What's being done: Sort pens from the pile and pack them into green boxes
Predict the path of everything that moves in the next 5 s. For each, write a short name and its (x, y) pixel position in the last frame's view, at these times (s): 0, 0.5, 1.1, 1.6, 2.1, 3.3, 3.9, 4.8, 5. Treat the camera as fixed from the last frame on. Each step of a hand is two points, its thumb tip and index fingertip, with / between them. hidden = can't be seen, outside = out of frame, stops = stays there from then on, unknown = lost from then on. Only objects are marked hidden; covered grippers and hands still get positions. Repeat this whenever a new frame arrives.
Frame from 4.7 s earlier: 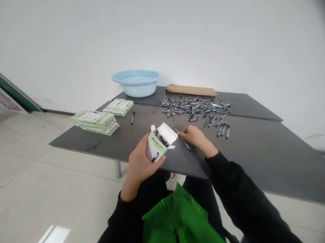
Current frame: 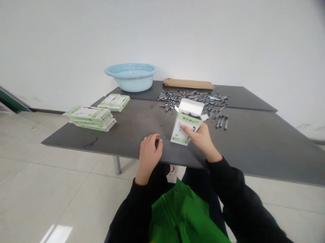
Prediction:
green and white pen box: (185, 126) (190, 114) (188, 117) (180, 129) (184, 133) (183, 121) (130, 113) (128, 113) (128, 113)
left hand: (160, 140)/(161, 137) (159, 142)/(161, 139) (160, 142)/(161, 140) (160, 143)/(162, 140) (160, 142)/(161, 140) (157, 143)/(160, 140) (133, 141)/(133, 136) stops
right hand: (182, 126)/(181, 124) (186, 111)/(184, 105) (185, 113)/(183, 108) (175, 130)/(175, 128) (180, 135)/(179, 135) (174, 129)/(173, 127) (129, 110)/(132, 109) unknown

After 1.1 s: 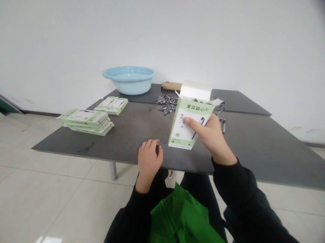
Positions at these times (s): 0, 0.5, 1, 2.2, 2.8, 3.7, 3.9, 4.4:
green and white pen box: (189, 123) (180, 134) (183, 138) (182, 126) (128, 117) (126, 117) stops
left hand: (159, 147)/(160, 144) (159, 148)/(161, 145) (159, 147)/(160, 145) (156, 148)/(159, 145) (131, 146)/(131, 141) stops
right hand: (185, 119)/(183, 114) (175, 135)/(175, 133) (180, 140)/(178, 140) (173, 134)/(173, 132) (127, 114)/(130, 112) unknown

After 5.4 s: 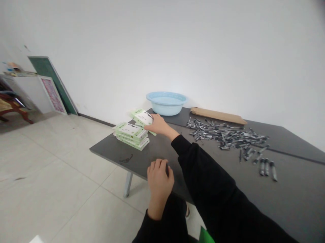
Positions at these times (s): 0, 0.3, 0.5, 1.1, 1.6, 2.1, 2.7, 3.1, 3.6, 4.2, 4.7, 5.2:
green and white pen box: (144, 120) (130, 124) (128, 127) (129, 128) (132, 126) stops
black and clear pen: (274, 171) (274, 171) (274, 171) (274, 171) (274, 171) (274, 171) (274, 171) (279, 171) (273, 148) hidden hidden hidden
left hand: (167, 168)/(168, 164) (167, 168)/(168, 166) (167, 169)/(168, 167) (167, 169)/(167, 166) (173, 166)/(172, 155) (188, 150)/(183, 142) (190, 136)/(181, 131) (191, 134)/(180, 128) (200, 133)/(201, 133) (213, 137)/(214, 141) (202, 133)/(203, 137) (203, 135)/(204, 139)
right hand: (144, 128)/(149, 118) (130, 131)/(135, 122) (129, 133)/(133, 124) (128, 137)/(134, 123) (169, 131)/(171, 126) (213, 143)/(211, 139) (274, 158)/(276, 162) (272, 166)/(277, 169) (265, 144)/(263, 149) (226, 138)/(221, 141) (222, 141)/(221, 135) (221, 145)/(216, 144)

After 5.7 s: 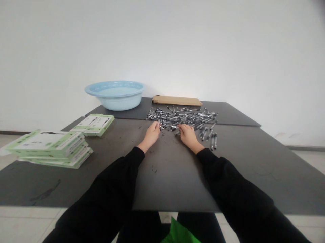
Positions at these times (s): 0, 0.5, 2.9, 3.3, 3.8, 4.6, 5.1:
green and white pen box: (46, 142) (46, 142) (77, 108) (151, 119) (162, 139) (162, 143) (164, 142)
black and clear pen: (158, 124) (157, 124) hidden (127, 136) (134, 140) stops
left hand: (159, 125)/(161, 127) (159, 126)/(159, 128) (142, 125)/(140, 123) (132, 139)/(129, 141) (147, 122)/(157, 125) (156, 131)/(156, 128) (158, 130)/(154, 124)
right hand: (182, 131)/(177, 128) (185, 133)/(178, 127) (73, 122)/(95, 103) (143, 130)/(156, 116) (161, 139)/(166, 128) (167, 141)/(172, 124) (173, 137)/(170, 134)

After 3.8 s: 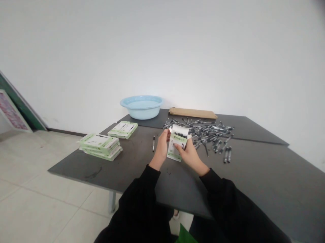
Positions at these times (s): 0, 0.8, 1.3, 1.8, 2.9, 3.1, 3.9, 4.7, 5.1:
green and white pen box: (177, 144) (178, 147) (179, 147) (180, 148) (180, 149) (180, 149) (183, 152) (182, 156) (182, 156)
left hand: (166, 130)/(174, 133) (173, 137)/(173, 135) (174, 137)/(172, 132) (175, 138)/(180, 138) (177, 139)/(181, 137) (176, 139)/(180, 138) (184, 144)/(182, 135) (186, 153)/(188, 148) (182, 155)/(184, 151)
right hand: (176, 144)/(180, 136) (182, 146)/(186, 133) (186, 144)/(184, 141) (186, 142)/(180, 138) (188, 140)/(180, 139) (186, 143)/(180, 139) (190, 138)/(186, 139) (180, 144)/(176, 144) (183, 146)/(175, 144)

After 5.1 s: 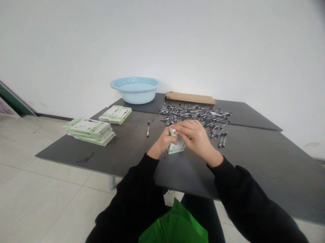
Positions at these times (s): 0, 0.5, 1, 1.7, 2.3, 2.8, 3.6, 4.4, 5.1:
green and white pen box: (176, 141) (175, 146) (174, 145) (176, 144) (175, 143) (130, 132) (132, 130) stops
left hand: (177, 140)/(179, 136) (177, 144)/(179, 139) (175, 144)/(180, 136) (178, 146)/(184, 137) (176, 137)/(173, 131) (131, 124)/(127, 126) (139, 126)/(140, 120) (149, 124)/(145, 123) (183, 131)/(182, 131)
right hand: (178, 132)/(170, 129) (177, 131)/(165, 134) (178, 139)/(165, 131) (188, 143)/(181, 127) (189, 141)/(182, 122) (195, 147)/(186, 143) (188, 136)/(180, 132) (204, 129)/(207, 135) (205, 131)/(210, 134)

